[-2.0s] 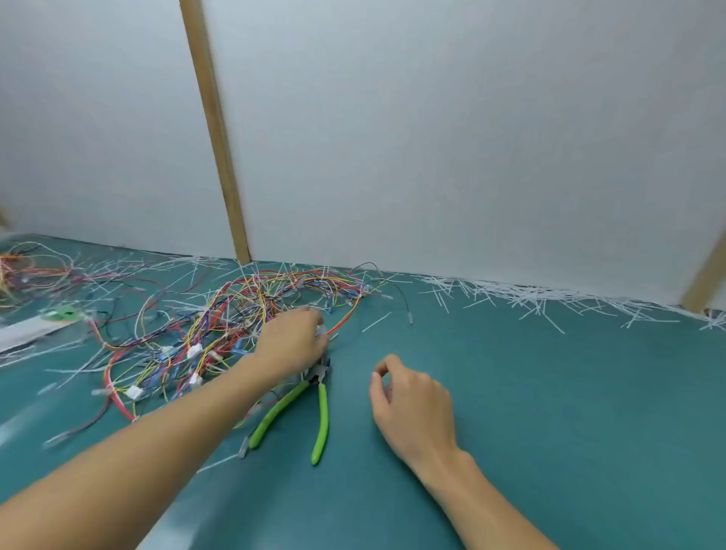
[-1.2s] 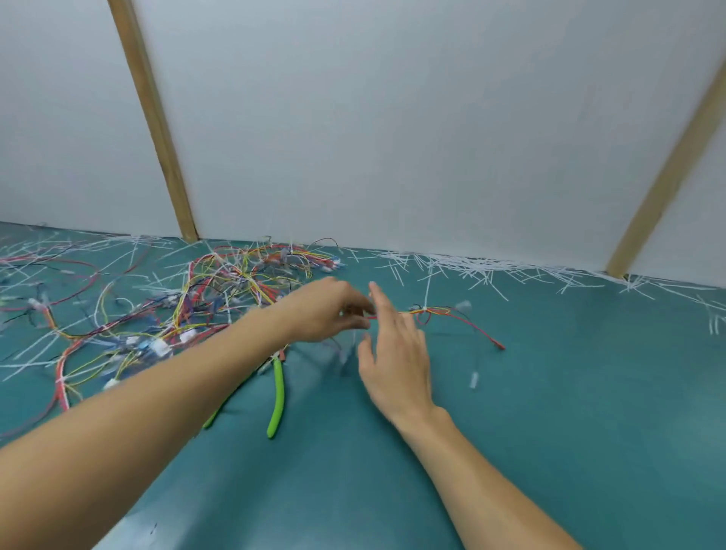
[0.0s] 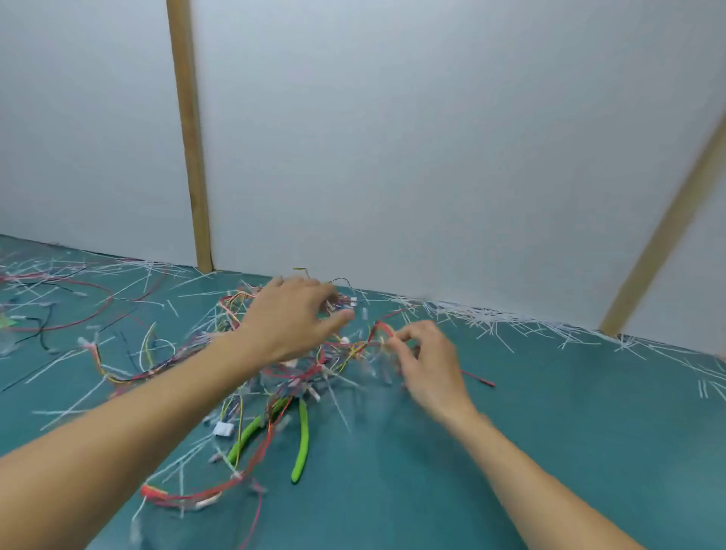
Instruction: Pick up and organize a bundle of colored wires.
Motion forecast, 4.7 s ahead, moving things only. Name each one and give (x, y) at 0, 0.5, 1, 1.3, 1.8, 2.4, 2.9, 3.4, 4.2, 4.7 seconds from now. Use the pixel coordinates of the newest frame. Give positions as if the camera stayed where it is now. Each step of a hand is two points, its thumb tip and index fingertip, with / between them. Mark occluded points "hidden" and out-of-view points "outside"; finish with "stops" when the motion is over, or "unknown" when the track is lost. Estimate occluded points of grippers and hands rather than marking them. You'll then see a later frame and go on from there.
red and yellow wire harness: (380, 331) (445, 315) (476, 348) (452, 362) (458, 361) (490, 357) (507, 382) (450, 411) (475, 411) (490, 417)
tangled pile of colored wires: (267, 363) (284, 344) (281, 358) (257, 344) (216, 308) (220, 329) stops
left hand: (351, 312)/(339, 303) (267, 311)/(292, 284) (293, 315)/(310, 278) (348, 367)/(351, 349) (260, 316)/(252, 322) (400, 359)/(413, 328) (442, 379)/(438, 396) (416, 388)/(418, 402) (397, 365)/(400, 362) (423, 387)/(436, 397)
right hand: (412, 320)/(408, 333) (498, 331)/(487, 331) (533, 347)/(522, 354) (505, 388)/(492, 387) (506, 385)/(492, 385) (544, 359)/(540, 351) (574, 397)/(580, 373) (473, 422)/(453, 390) (485, 387)/(488, 405) (500, 397)/(495, 410)

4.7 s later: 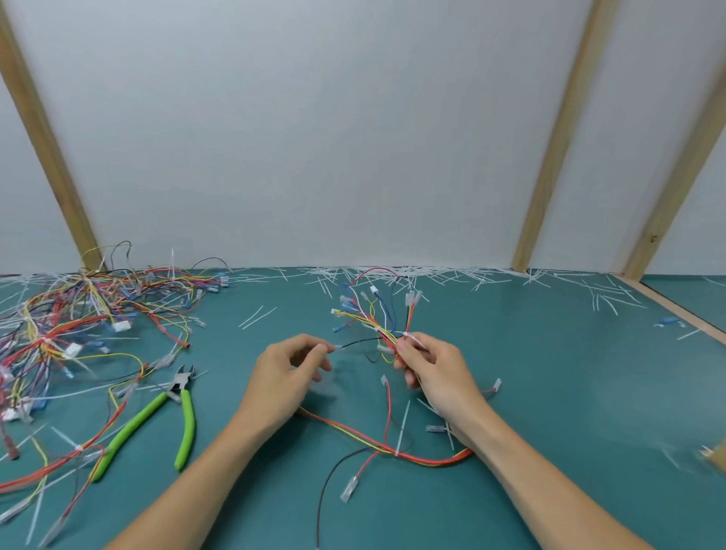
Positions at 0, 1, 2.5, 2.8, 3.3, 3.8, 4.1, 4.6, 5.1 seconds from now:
red and yellow wire harness: (389, 363) (370, 368) (384, 373) (383, 365) (381, 385) (373, 370) (369, 368) (357, 393) (360, 377)
left hand: (321, 347)/(334, 354) (348, 353)/(354, 358) (329, 333)/(337, 357) (322, 328)/(324, 358) (369, 369)/(380, 357) (360, 363)/(371, 342) (357, 351)/(365, 332) (349, 354)/(352, 352) (341, 346)/(348, 350)
right hand: (399, 342)/(392, 355) (377, 352)/(371, 358) (392, 343)/(384, 353) (388, 346)/(382, 357) (380, 352)/(375, 361) (373, 358)/(379, 331) (384, 362)/(379, 341) (359, 362)/(344, 354) (375, 375)/(360, 346)

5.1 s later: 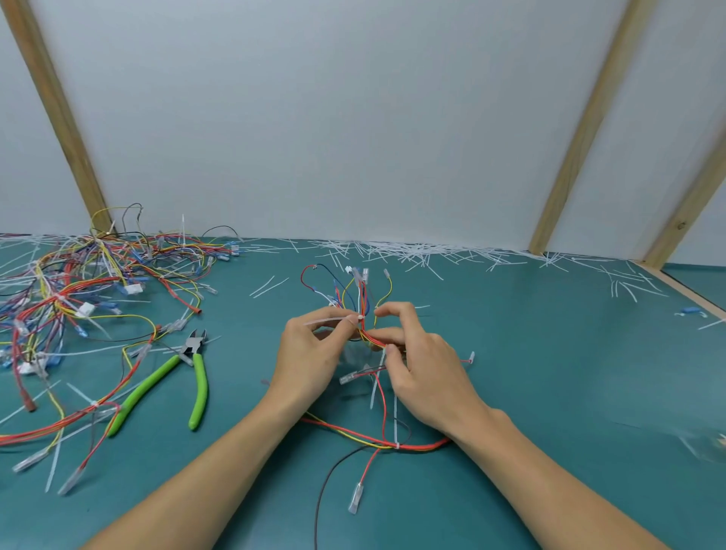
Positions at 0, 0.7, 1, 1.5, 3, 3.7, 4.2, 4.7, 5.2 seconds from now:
red and yellow wire harness: (374, 349) (408, 334) (418, 340) (411, 350) (391, 350) (399, 341) (395, 339) (390, 344) (383, 365)
left hand: (355, 317)/(363, 322) (375, 341)/(368, 278) (390, 356)/(387, 278) (395, 348)/(399, 341) (362, 311)/(363, 317) (356, 304)/(357, 313) (356, 305)/(356, 315) (373, 313)/(368, 336) (371, 329)/(377, 348)
right hand: (389, 348)/(376, 318) (394, 323)/(404, 323) (417, 310)/(420, 322) (412, 331)/(400, 323) (386, 342)/(382, 319) (386, 327)/(378, 317) (388, 320)/(397, 326) (375, 338)/(375, 335) (372, 342)/(376, 337)

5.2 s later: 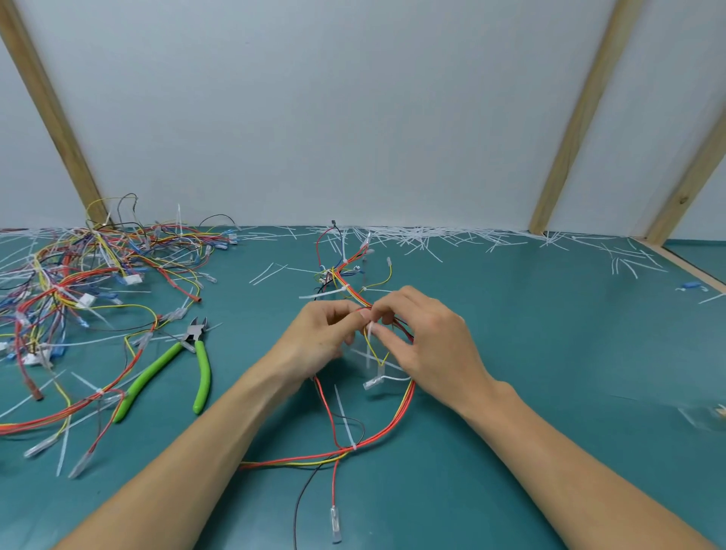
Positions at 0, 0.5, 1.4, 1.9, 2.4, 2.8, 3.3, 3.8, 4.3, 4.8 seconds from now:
red and yellow wire harness: (383, 346) (397, 342) (402, 334) (384, 321) (392, 309) (407, 278) (402, 277) (407, 275) (406, 281) (392, 285)
left hand: (371, 312)/(377, 330) (372, 317)/(378, 318) (351, 289)/(362, 292) (326, 277)/(336, 275) (324, 283)/(331, 278) (320, 266)/(340, 270) (314, 264)/(334, 268) (321, 268)/(337, 270) (320, 266)/(341, 270) (296, 260)/(316, 258)
right hand: (371, 324)/(375, 319) (390, 305)/(392, 311) (415, 302)/(398, 291) (388, 337)/(372, 322) (387, 328)/(406, 307) (419, 289)/(424, 285) (413, 298)/(413, 296) (412, 290)/(425, 273) (421, 288)/(419, 292) (420, 300)/(405, 306)

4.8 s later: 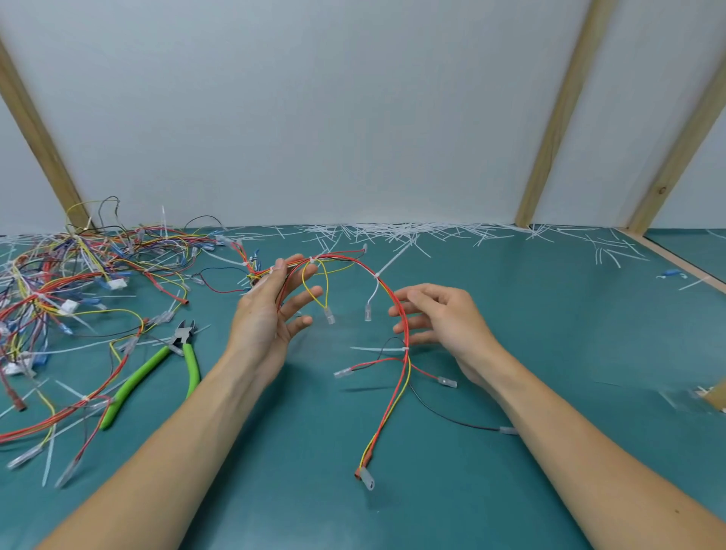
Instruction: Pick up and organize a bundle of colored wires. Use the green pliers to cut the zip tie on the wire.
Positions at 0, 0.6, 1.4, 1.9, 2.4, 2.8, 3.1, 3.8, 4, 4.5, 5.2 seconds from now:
red and yellow wire harness: (380, 281) (377, 278) (355, 258) (344, 250) (354, 320) (373, 293) (395, 270) (393, 280) (398, 292) (410, 306) (383, 343)
green-handled pliers: (170, 362) (170, 362) (170, 362) (170, 362) (170, 362) (170, 362) (170, 362) (170, 362) (170, 362) (170, 362) (227, 374)
left hand: (282, 259)/(302, 256) (322, 306)/(345, 280) (356, 309)/(365, 311) (354, 306)/(361, 298) (349, 307)/(348, 318) (332, 281)/(333, 259) (278, 296)/(265, 233) (321, 312)/(322, 300) (291, 311)/(289, 274) (319, 317)/(334, 304) (237, 339)/(258, 330)
right hand: (408, 295)/(393, 302) (395, 322)/(397, 341) (399, 288)/(400, 293) (384, 302)/(387, 305) (389, 312)/(393, 330) (464, 274)/(477, 287) (501, 282)/(494, 283) (419, 300)/(436, 280) (443, 284)/(443, 302) (395, 305)/(397, 275) (398, 341)/(392, 348)

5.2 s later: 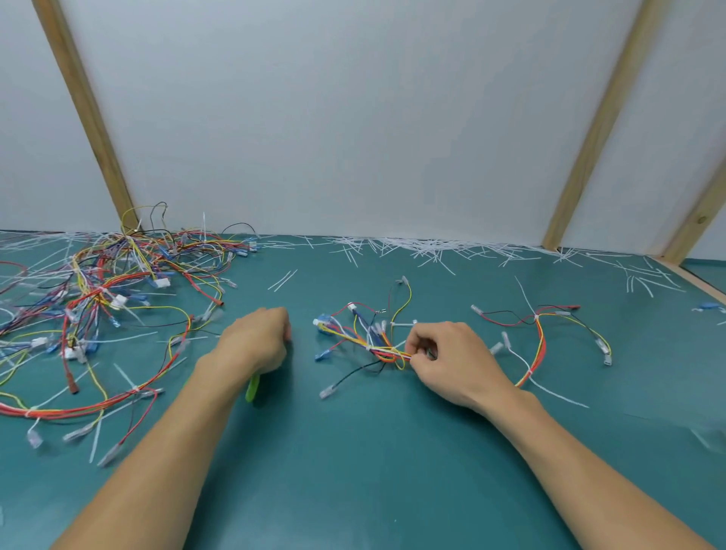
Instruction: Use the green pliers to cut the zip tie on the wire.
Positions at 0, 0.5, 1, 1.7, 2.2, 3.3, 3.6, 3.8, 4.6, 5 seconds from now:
red and yellow wire harness: (406, 356) (402, 364) (402, 364) (402, 364) (428, 370) (405, 343) (415, 342) (407, 343) (431, 341) (429, 344)
green-handled pliers: (256, 374) (339, 284) (388, 309) (398, 304) (496, 252) (420, 313) (433, 303) (429, 306) (455, 297) (453, 297)
left hand: (266, 342)/(285, 335) (322, 297)/(329, 278) (364, 294)/(374, 292) (374, 289)/(381, 287) (343, 317)/(330, 306) (389, 341)/(382, 343) (374, 326)/(371, 336) (383, 333)/(384, 337) (408, 350)/(411, 331) (389, 314)/(383, 331)
right hand: (420, 356)/(413, 362) (381, 332)/(377, 307) (401, 314)/(390, 325) (405, 302)/(370, 320) (514, 241)/(465, 233) (399, 338)/(413, 332) (408, 315)/(423, 317) (404, 325)/(411, 319) (423, 312)/(432, 309) (420, 312)/(428, 310)

